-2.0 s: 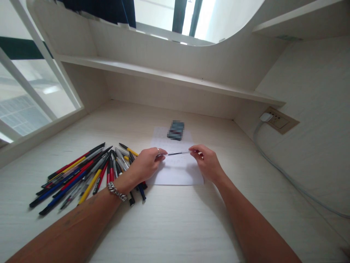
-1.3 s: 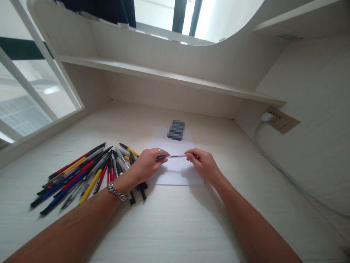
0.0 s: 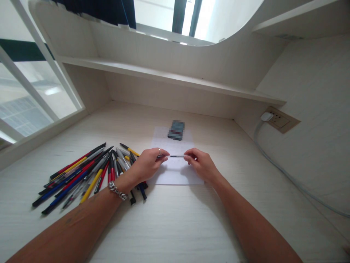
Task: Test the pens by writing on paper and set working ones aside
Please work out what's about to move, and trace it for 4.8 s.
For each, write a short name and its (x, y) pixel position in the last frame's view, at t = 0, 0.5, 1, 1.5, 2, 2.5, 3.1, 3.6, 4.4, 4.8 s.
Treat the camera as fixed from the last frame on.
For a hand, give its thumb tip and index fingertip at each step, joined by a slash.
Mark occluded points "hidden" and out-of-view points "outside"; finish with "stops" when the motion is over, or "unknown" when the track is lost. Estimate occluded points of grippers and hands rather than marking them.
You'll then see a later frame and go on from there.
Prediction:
clear pen: (174, 156) (174, 157) (177, 157) (202, 148) (214, 151) (213, 153) (191, 153) (192, 149) (174, 159) (176, 158)
left hand: (168, 157)/(170, 156) (167, 158)/(171, 156) (170, 161)/(173, 151) (159, 155)/(163, 148) (156, 157)/(161, 151) (158, 168)/(162, 152) (160, 172)/(162, 152) (160, 170)/(160, 157) (159, 173)/(160, 160) (159, 173)/(159, 160)
right hand: (185, 156)/(184, 157) (185, 157)/(184, 161) (181, 159)/(180, 152) (201, 143)/(197, 143) (223, 134)/(214, 147) (223, 134)/(212, 145) (190, 148)/(182, 150) (187, 146)/(181, 147) (164, 162)/(163, 162) (166, 160)/(166, 161)

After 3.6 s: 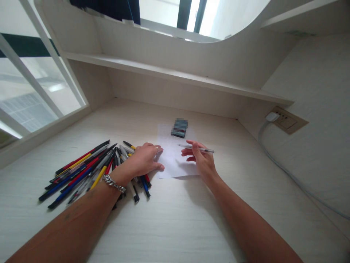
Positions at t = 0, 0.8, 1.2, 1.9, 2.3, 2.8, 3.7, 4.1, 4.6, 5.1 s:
clear pen: (196, 148) (178, 157) (180, 156) (180, 156) (179, 156) (179, 156) (179, 150) (179, 146) (174, 146) (198, 134)
left hand: (163, 168)/(163, 155) (162, 171)/(163, 158) (162, 171)/(162, 159) (162, 171)/(163, 157) (162, 171)/(163, 158) (162, 170)/(162, 159) (169, 155)/(168, 155) (167, 149)/(165, 148) (165, 146)/(163, 142) (166, 147)/(164, 141)
right hand: (191, 145)/(185, 145) (167, 160)/(166, 160) (169, 158)/(169, 160) (169, 158)/(168, 159) (169, 158)/(168, 160) (168, 159)/(168, 160) (189, 139)/(187, 146) (196, 139)/(186, 143) (188, 146)/(184, 148) (203, 143)/(201, 143)

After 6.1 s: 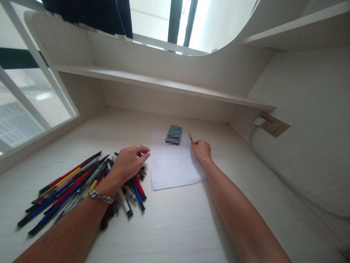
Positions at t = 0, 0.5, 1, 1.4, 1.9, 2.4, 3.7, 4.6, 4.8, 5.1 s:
yellow pen barrel: (125, 159) (125, 159) (125, 159) (138, 161) (150, 149) (173, 156) (170, 162) stops
black pen grip section: hidden hidden hidden hidden (156, 138) (185, 157) stops
bunch of assorted pens: (87, 191) (87, 191) (87, 191) (87, 191) (87, 191) (87, 191) (91, 193) (78, 194) stops
left hand: (149, 153)/(149, 152) (134, 150)/(135, 149) (134, 164)/(137, 163) (135, 160)/(137, 160) (156, 150)/(157, 149) (170, 157)/(175, 155) (142, 185)/(144, 176) (150, 172)/(151, 168) (165, 164)/(164, 159) (163, 164)/(163, 163)
right hand: (193, 143)/(193, 146) (159, 163)/(156, 163) (183, 166)/(180, 168) (187, 163)/(184, 165) (189, 162)/(186, 163) (196, 158)/(192, 159) stops

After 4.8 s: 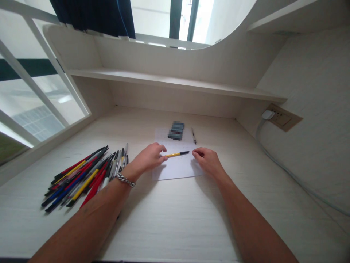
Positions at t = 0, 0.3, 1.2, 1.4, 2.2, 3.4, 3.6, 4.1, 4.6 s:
black pen grip section: (185, 153) (185, 153) (181, 155) (179, 156) (178, 156) (180, 155) (178, 157) stops
left hand: (166, 157)/(166, 153) (165, 157)/(164, 157) (171, 158)/(170, 159) (171, 158)/(171, 159) (171, 157)/(172, 160) (171, 157)/(172, 157) (170, 157)/(171, 159) (169, 158)/(171, 158) (170, 157)/(171, 163)
right hand: (194, 153)/(192, 154) (195, 153)/(192, 154) (184, 153)/(181, 155) (181, 155)/(178, 156) (180, 155)/(178, 161) (182, 152)/(182, 162) (182, 154)/(183, 164) (180, 156)/(178, 165) (180, 158)/(177, 163)

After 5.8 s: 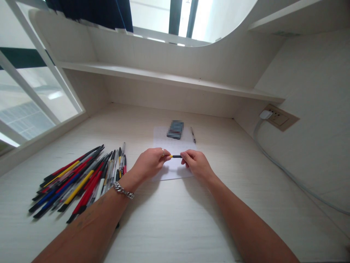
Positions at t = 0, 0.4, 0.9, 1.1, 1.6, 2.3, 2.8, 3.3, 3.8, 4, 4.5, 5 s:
yellow pen barrel: (168, 156) (168, 156) (168, 156) (168, 156) (168, 157) (166, 156) (161, 155) stops
black pen grip section: (178, 156) (178, 155) (177, 155) (177, 156) (179, 156) (181, 155) (187, 153) (178, 147) stops
left hand: (170, 157)/(171, 158) (170, 157)/(171, 158) (170, 157)/(171, 158) (170, 158)/(171, 158) (170, 158)/(172, 159) (168, 157)/(175, 154) (162, 156)/(169, 154) stops
right hand: (182, 153)/(182, 162) (180, 156)/(179, 153) (180, 156)/(179, 153) (182, 155)/(179, 158) (180, 158)/(178, 155) (182, 157)/(180, 154) (188, 155)/(186, 151) (179, 147)/(178, 147) (179, 146)/(176, 145) (176, 153)/(174, 153) (182, 150)/(179, 150) (180, 151)/(176, 149)

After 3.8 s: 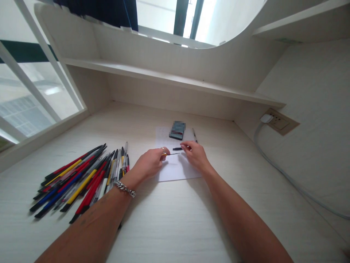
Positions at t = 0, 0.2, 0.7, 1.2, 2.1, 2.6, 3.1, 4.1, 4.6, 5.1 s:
yellow pen barrel: (164, 156) (163, 156) (162, 155) (164, 155) (162, 154) (168, 156) (174, 162) (172, 156) (175, 156) (177, 163)
left hand: (164, 157)/(170, 156) (165, 157)/(170, 156) (162, 157)/(167, 155) (164, 157)/(169, 156) (163, 156)/(168, 153) (169, 157)/(171, 157) (174, 160)/(178, 163) (169, 157)/(174, 155) (172, 159)/(174, 154) (174, 164)/(175, 164)
right hand: (182, 147)/(179, 146) (179, 154)/(176, 154) (185, 151)/(181, 151) (183, 152)/(179, 150) (191, 154)/(187, 155) (184, 153)/(180, 153) (176, 157)/(173, 161) (183, 157)/(178, 152) (186, 157)/(182, 156) (188, 163)/(183, 161)

